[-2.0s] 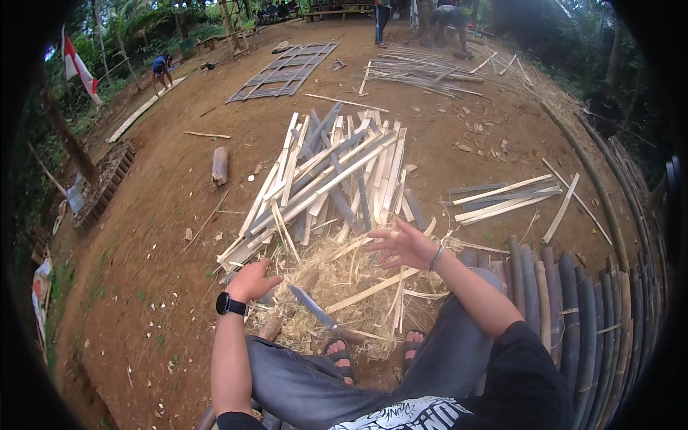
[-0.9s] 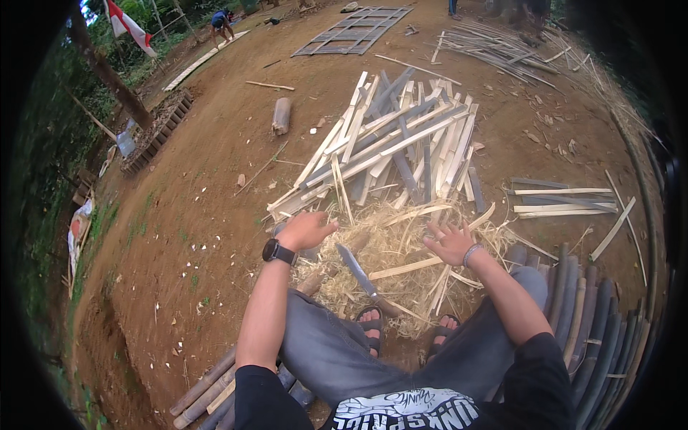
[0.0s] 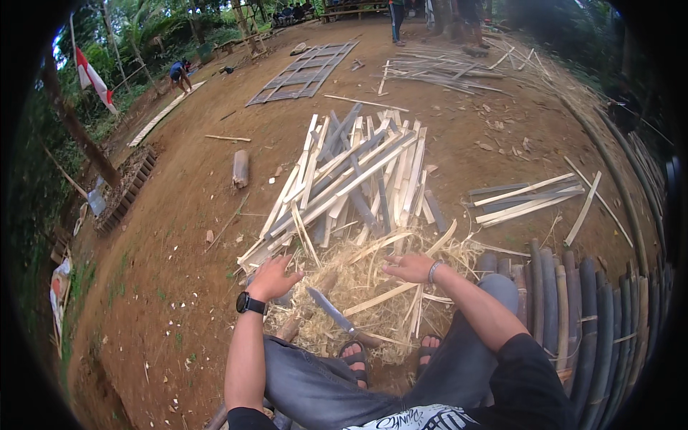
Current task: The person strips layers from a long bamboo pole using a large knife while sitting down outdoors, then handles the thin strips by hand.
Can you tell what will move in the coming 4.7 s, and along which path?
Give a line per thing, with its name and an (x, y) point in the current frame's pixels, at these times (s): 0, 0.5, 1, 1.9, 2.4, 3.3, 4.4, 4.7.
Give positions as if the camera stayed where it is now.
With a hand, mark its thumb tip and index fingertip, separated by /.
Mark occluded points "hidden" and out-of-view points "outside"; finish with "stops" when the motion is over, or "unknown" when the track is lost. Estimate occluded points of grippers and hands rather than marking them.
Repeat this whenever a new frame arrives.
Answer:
left hand: (301, 274)/(289, 256) (305, 276)/(293, 262) (305, 276)/(294, 263) (401, 296)/(367, 288) (422, 285)/(392, 278) (397, 296)/(384, 281) (366, 304)/(347, 287) (368, 305)/(348, 287)
right hand: (384, 271)/(388, 257) (377, 286)/(380, 253) (380, 285)/(379, 259) (362, 264)/(330, 279) (367, 286)/(339, 299) (287, 299)/(277, 286) (365, 337)/(337, 309) (365, 333)/(339, 310)

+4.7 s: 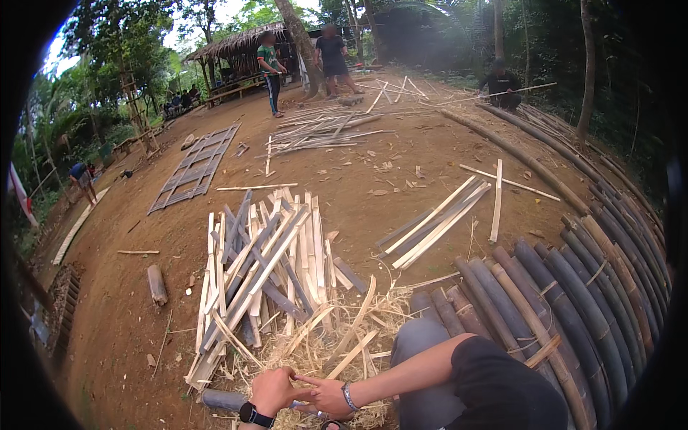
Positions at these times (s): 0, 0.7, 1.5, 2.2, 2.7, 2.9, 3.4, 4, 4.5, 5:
dark gray bamboo strip: (298, 286) (298, 286) (298, 286) (298, 286) (292, 286) (294, 287) (323, 256) (317, 250) stops
left hand: (316, 394)/(290, 384) (281, 377)/(260, 364) (281, 374)/(264, 361) (269, 374)/(249, 358) (265, 385)/(244, 370) (265, 387)/(243, 370) (274, 390)/(251, 372) (285, 387)/(263, 367) (301, 383)/(280, 363) (286, 385)/(266, 367)
right hand: (330, 415)/(294, 405) (344, 411)/(315, 393) (327, 322)/(332, 309) (324, 342)/(338, 336) (316, 329)/(321, 322) (320, 330)/(324, 323) (359, 278)/(361, 275) (354, 268)/(357, 263) (353, 264)/(357, 258) (363, 270)/(369, 265)

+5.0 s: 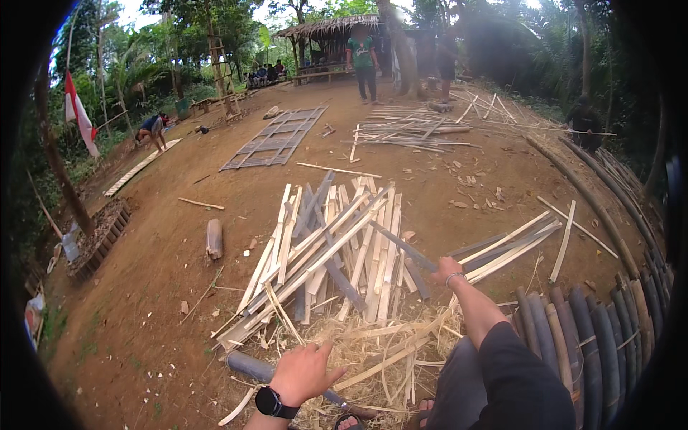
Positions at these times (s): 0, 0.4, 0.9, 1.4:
dark gray bamboo strip: (405, 247) (421, 248) (481, 264) (390, 299)
left hand: (345, 370)/(327, 347) (355, 370)/(337, 347) (369, 345)/(353, 325) (411, 334)/(357, 265)
right hand: (437, 275)/(443, 272) (469, 279)/(474, 275) (571, 280)/(577, 272) (559, 246)/(554, 223)

